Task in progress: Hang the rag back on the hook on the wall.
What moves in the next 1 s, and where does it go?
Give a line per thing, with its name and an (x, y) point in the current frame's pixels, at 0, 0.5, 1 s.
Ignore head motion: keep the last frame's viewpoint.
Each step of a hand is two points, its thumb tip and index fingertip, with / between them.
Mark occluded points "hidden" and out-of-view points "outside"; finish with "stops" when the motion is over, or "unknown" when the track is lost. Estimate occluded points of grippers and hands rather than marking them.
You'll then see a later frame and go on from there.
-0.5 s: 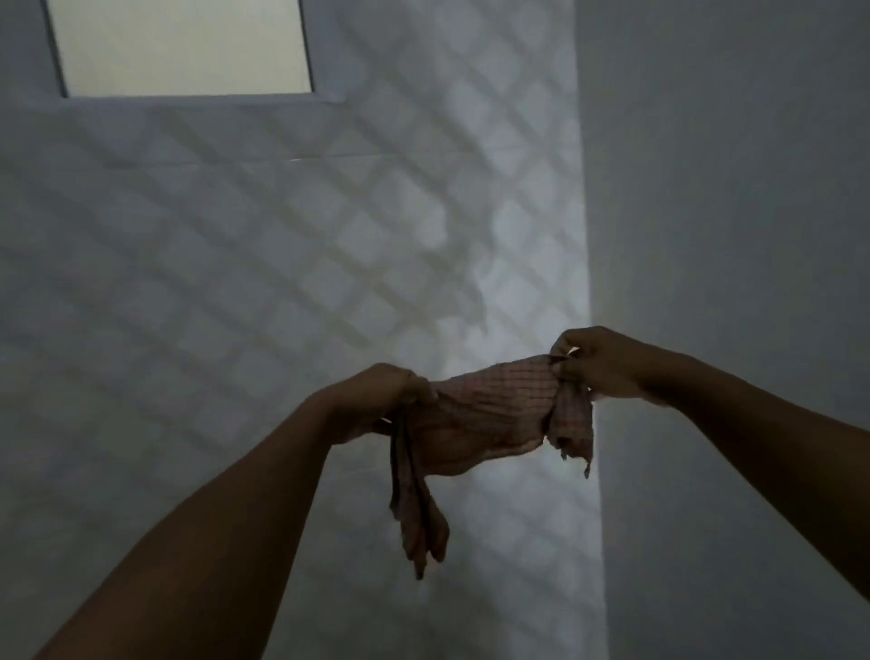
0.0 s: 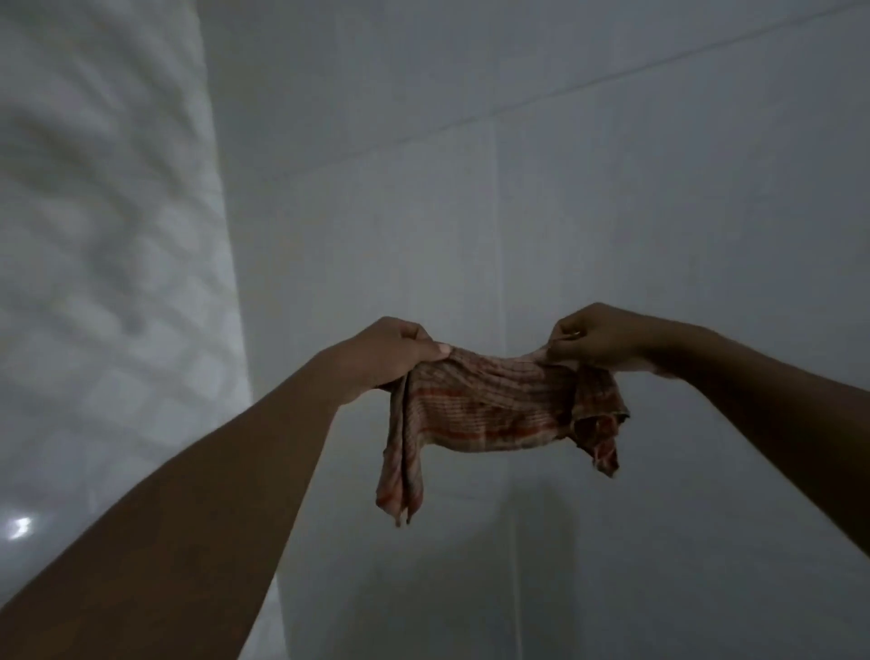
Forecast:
red checkered rag: (492, 403) outside (867, 317)
left hand: (454, 350)/(435, 365) (812, 267)/(812, 261) (807, 298)/(816, 273)
right hand: (538, 356)/(553, 368) outside outside

